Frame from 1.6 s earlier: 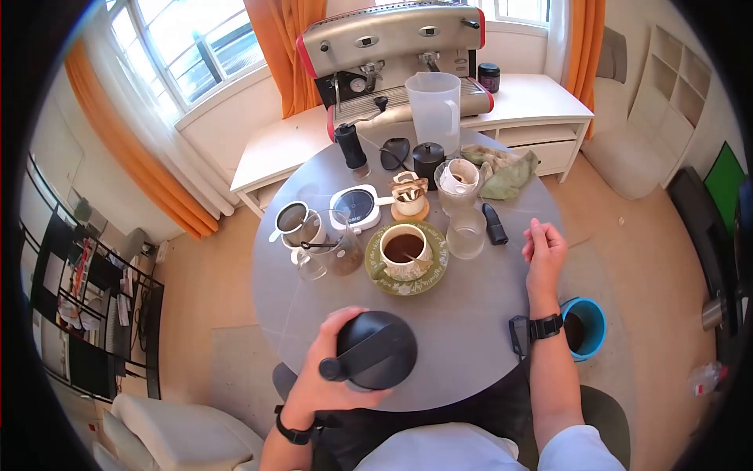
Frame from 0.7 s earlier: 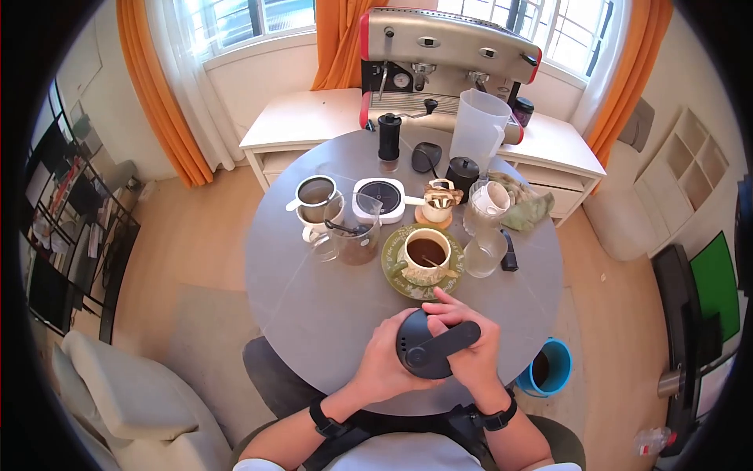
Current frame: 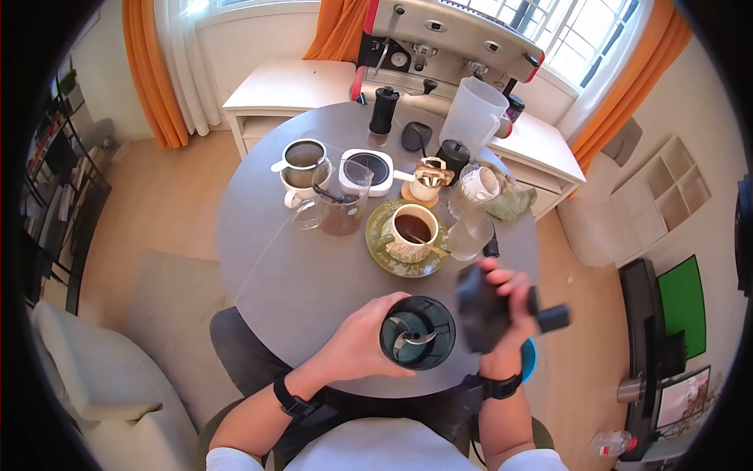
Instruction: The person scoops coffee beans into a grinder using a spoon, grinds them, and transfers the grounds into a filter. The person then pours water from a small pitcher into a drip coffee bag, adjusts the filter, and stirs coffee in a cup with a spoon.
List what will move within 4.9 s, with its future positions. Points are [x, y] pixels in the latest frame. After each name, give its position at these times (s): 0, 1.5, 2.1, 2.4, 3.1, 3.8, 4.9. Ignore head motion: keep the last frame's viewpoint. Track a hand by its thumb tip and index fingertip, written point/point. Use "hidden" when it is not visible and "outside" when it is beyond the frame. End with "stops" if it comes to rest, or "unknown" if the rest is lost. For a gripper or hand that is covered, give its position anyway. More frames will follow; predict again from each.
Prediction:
black grinder lid with crank: [492, 309] [488, 283] stops
dark grinder bowl with blades: [418, 333] [467, 299] stops
clear glass jug of coffee beans: [341, 200] [340, 200] [351, 249] [353, 261] [358, 285] [367, 289] [372, 280]
black measuring spoon: [332, 198] [337, 200] [363, 259] [368, 267] [384, 277] [392, 279] [385, 313]
left hand: [413, 371]/[408, 296] [311, 204]/[307, 212] [329, 280]/[302, 296] [328, 296]/[300, 305] [326, 312]/[304, 316] [340, 319]/[309, 324] [352, 312]/[316, 324]
right hand: [522, 288]/[503, 290] [528, 299]/[520, 311] [398, 322]/[401, 290] [394, 320]/[387, 294] [438, 323]/[425, 300] [438, 321]/[425, 301] [417, 340]/[418, 331]

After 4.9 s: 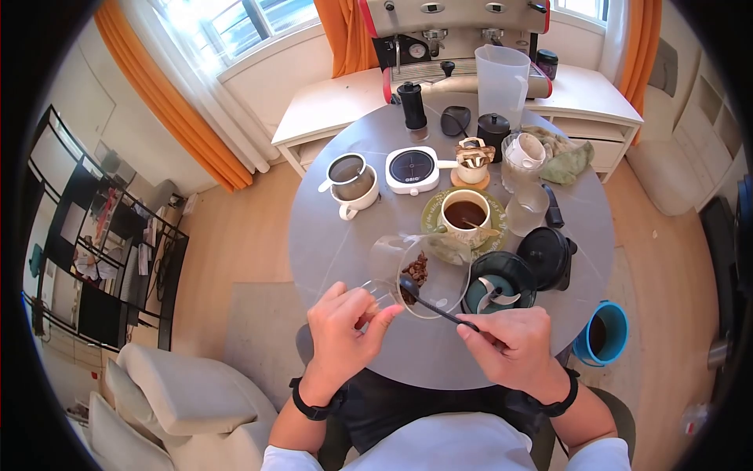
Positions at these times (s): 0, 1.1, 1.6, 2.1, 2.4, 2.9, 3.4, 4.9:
clear glass jug of coffee beans: [421, 274] [419, 271] [421, 275] [419, 284] [429, 284] [427, 284] [430, 280] [431, 290]
black measuring spoon: [431, 305] [529, 284] [505, 298] [432, 304] [448, 289] [438, 307] [470, 275] [456, 288]
left hand: [401, 308]/[366, 323] [394, 305]/[364, 325] [397, 307]/[366, 324] [396, 321]/[362, 328] [407, 320]/[370, 326] [404, 320]/[368, 327] [402, 313]/[370, 328] [406, 327]/[372, 333]
right hand: [464, 329]/[463, 320] [577, 294]/[570, 299] [531, 327]/[532, 318] [489, 329]/[465, 313] [489, 313]/[478, 300] [476, 327]/[475, 318] [530, 275]/[519, 286] [493, 319]/[481, 303]

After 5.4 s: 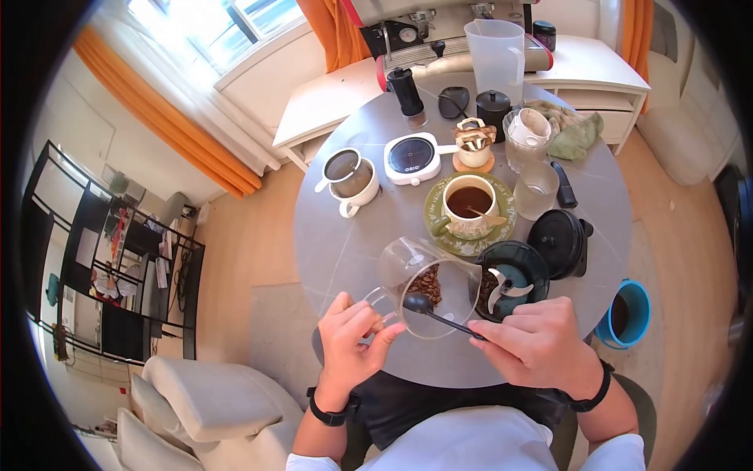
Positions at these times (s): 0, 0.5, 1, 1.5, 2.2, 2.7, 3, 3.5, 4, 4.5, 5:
black grinder lid with crank: [560, 243] [560, 243] [560, 243] [560, 243] [560, 243] [574, 250] [592, 248] [428, 311] [409, 311] [441, 312] [475, 333]
dark grinder bowl with blades: [509, 279] [509, 279] [509, 279] [509, 279] [509, 279] [509, 279] [498, 285] [471, 304] [464, 308] [465, 309] [485, 322]
clear glass jug of coffee beans: [429, 288] [426, 290] [408, 276] [423, 283] [381, 216] stops
black measuring spoon: [439, 317] [460, 283] [516, 288] [425, 308] [390, 202] stops
left hand: [409, 326]/[373, 335] [404, 325]/[371, 340] [385, 307]/[359, 330] [393, 315]/[369, 331] [360, 230]/[357, 260] [396, 288]/[371, 254] [510, 330]/[479, 241] [494, 338]/[468, 255] [490, 338]/[467, 256] [490, 342]/[472, 256] [515, 354]/[476, 266]
right hand: [484, 337]/[478, 329] [524, 289]/[512, 302] [547, 318]/[545, 308] [468, 332]/[462, 305] [597, 250]/[603, 241] [594, 239]/[599, 253] [645, 210]/[644, 210] [489, 292]/[485, 263] [489, 284]/[484, 272] [495, 275]/[494, 260] [543, 244]/[548, 224]

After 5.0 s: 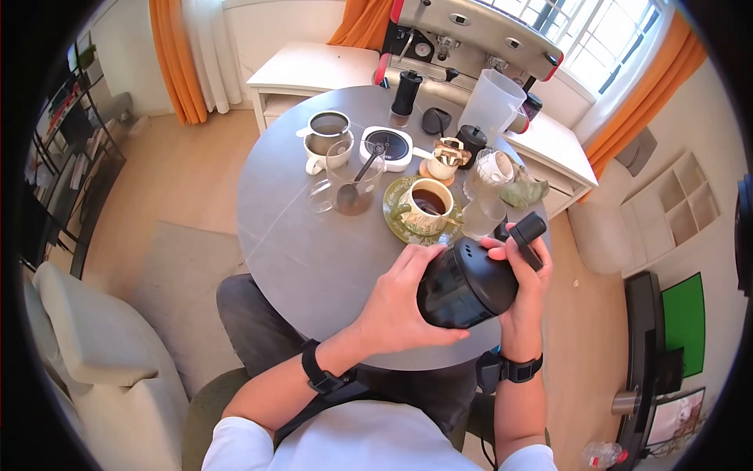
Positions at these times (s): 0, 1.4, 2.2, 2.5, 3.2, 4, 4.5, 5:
black grinder lid with crank: [487, 273] [497, 303] [487, 289] [465, 274] [475, 318] [464, 294] [457, 321] [441, 277]
dark grinder bowl with blades: [445, 294] [442, 366] [455, 346] [448, 355] [432, 374] [414, 366] [402, 360] [412, 372]
left hand: [462, 330]/[447, 246] [427, 357]/[464, 269] [457, 344]/[454, 249] [453, 313]/[434, 234] [431, 374]/[476, 294] [463, 341]/[456, 269] [428, 378]/[463, 293] [437, 320]/[440, 251]
right hand: [505, 244]/[511, 232] [489, 256]/[494, 260] [484, 232]/[499, 252] [480, 249]/[486, 254] [520, 400]/[488, 351] [445, 250]/[489, 271] [473, 363]/[498, 278] [472, 285]/[492, 290]

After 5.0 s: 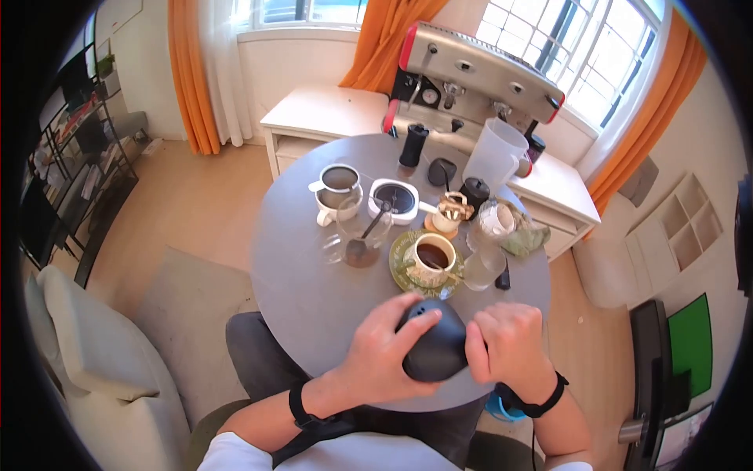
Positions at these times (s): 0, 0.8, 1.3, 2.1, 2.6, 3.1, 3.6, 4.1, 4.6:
black grinder lid with crank: [435, 341] [469, 397] [451, 371] [468, 382] [452, 338] [445, 346] [446, 345] [461, 394] [457, 369]
dark grinder bowl with blades: [410, 415] [423, 431] hidden hidden hidden hidden hidden [424, 428] hidden
left hand: [435, 369]/[438, 312] [438, 425]/[486, 373] [461, 400]/[456, 341] [461, 416]/[478, 351] [444, 364]/[454, 316] [437, 370]/[449, 320] [432, 370]/[453, 322] [441, 429]/[489, 377] [463, 407]/[464, 347]
right hand: [467, 340]/[485, 344] [486, 421]/[484, 393] [441, 329]/[476, 339] [498, 375]/[512, 369] [488, 314]/[491, 339] [471, 344]/[493, 348] [454, 359]/[491, 350] [568, 410]/[486, 401] [468, 370]/[487, 355]

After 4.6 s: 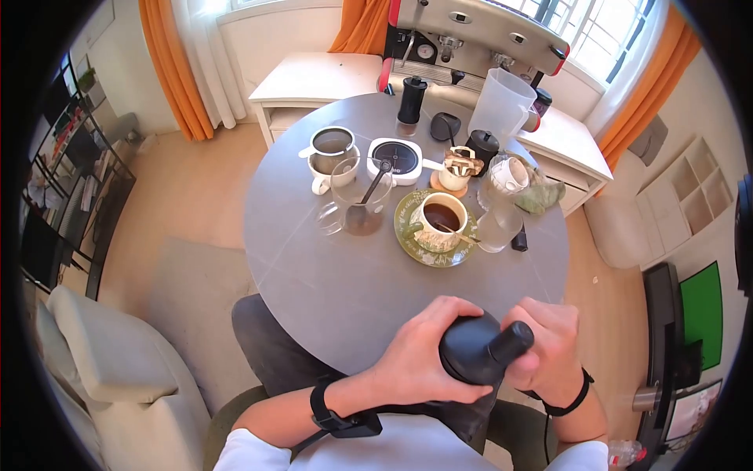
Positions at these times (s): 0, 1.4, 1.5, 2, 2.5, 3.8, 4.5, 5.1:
black grinder lid with crank: [476, 350] [459, 321] [460, 321] [460, 329] [462, 339] [446, 372] [445, 326] [464, 370]
left hand: [485, 392]/[483, 323] [448, 364]/[441, 275] [447, 356]/[440, 278] [445, 381]/[444, 285] [448, 392]/[464, 288] [420, 406]/[467, 324] [443, 357]/[449, 302] [425, 413]/[474, 326]
right hand: [490, 355]/[510, 331] [474, 297]/[476, 279] [469, 293]/[471, 278] [478, 387]/[496, 303] [460, 361]/[495, 318] [472, 403]/[500, 362] [482, 284]/[497, 306] [529, 438]/[487, 362]

